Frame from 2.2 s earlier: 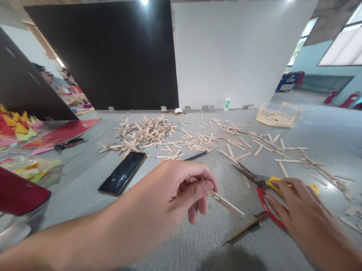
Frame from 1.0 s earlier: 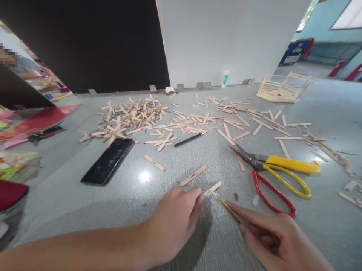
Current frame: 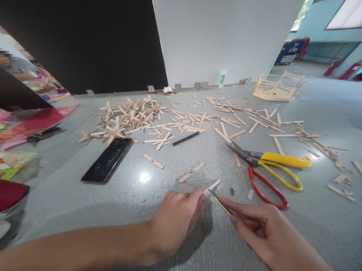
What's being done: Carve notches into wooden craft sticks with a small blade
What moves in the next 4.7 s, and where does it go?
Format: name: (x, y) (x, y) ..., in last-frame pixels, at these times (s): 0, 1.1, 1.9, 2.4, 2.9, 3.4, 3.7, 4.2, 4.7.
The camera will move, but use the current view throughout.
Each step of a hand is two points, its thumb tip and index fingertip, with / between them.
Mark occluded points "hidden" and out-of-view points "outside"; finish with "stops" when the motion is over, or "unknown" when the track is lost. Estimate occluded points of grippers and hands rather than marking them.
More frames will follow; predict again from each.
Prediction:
wooden craft stick: (207, 190) (207, 185) (205, 184) (208, 183) (204, 184) (201, 180) (202, 181) (209, 183) (210, 187)
slim yellow utility knife: (232, 213) (231, 212) (234, 217) (239, 215) (244, 214) (242, 205) (241, 205) (230, 201) (228, 205)
left hand: (201, 197)/(199, 209) (212, 190)/(208, 207) (210, 192)/(203, 209) (208, 189)/(207, 209) (199, 180)/(197, 203) (200, 180)/(195, 202) (204, 183)/(197, 202) (208, 188)/(209, 202) (202, 195)/(203, 207)

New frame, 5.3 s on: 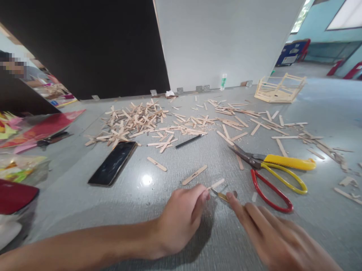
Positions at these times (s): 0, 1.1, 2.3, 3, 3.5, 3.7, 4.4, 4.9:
wooden craft stick: (210, 188) (223, 198) (214, 187) (226, 200) (223, 202) (224, 207) (215, 188) (212, 185)
slim yellow utility knife: (232, 203) (246, 215) (250, 195) (245, 218) (238, 219) (236, 225) (252, 192) (242, 222)
left hand: (208, 192)/(204, 209) (221, 211)/(219, 228) (215, 192)/(219, 205) (220, 205)/(215, 232) (222, 216)/(226, 230) (220, 226)/(225, 234) (219, 195)/(220, 209) (214, 190)/(215, 203)
right hand: (264, 223)/(233, 200) (233, 212)/(224, 206) (239, 195)/(239, 198) (233, 210)/(225, 201) (236, 208)/(225, 205) (239, 211)/(226, 211) (239, 191)/(241, 198) (238, 197)/(235, 191)

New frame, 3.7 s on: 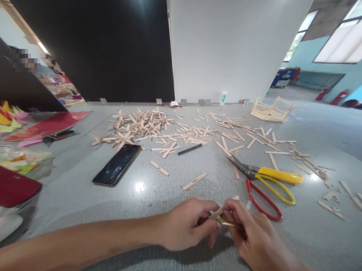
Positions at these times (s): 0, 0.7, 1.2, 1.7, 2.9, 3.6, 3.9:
wooden craft stick: (221, 211) (214, 192) (211, 190) (221, 202) (219, 212) (211, 209) (214, 210)
slim yellow utility knife: (232, 224) (246, 196) (237, 223) stops
left hand: (217, 228)/(221, 236) (218, 198)/(217, 212) (213, 193)/(213, 206) (219, 220)/(228, 195) (226, 230)/(224, 195) (226, 223)/(213, 200) (226, 220)/(221, 196)
right hand: (234, 214)/(223, 214) (235, 197)/(236, 203) (234, 202)/(231, 197) (230, 211)/(229, 204) (228, 218)/(232, 218) (227, 225)/(223, 221) (235, 206)/(232, 206)

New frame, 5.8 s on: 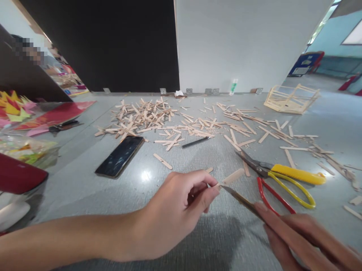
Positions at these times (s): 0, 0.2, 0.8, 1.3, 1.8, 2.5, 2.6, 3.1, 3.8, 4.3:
wooden craft stick: (222, 184) (216, 186) (219, 203) (221, 206) (221, 206) (222, 208) (223, 208) (225, 211) (223, 208) (222, 208)
slim yellow utility knife: hidden hidden (274, 239) (271, 228) (268, 233) (236, 248) (236, 250) (238, 249) (249, 248) (247, 246)
left hand: (218, 190)/(215, 205) (215, 192)/(210, 209) (220, 207)/(210, 222) (220, 210)/(210, 223) (219, 210)/(210, 219) (218, 211)/(211, 220) (219, 212)/(211, 220) (221, 213)/(214, 224) (220, 211)/(214, 221) (218, 212)/(212, 220)

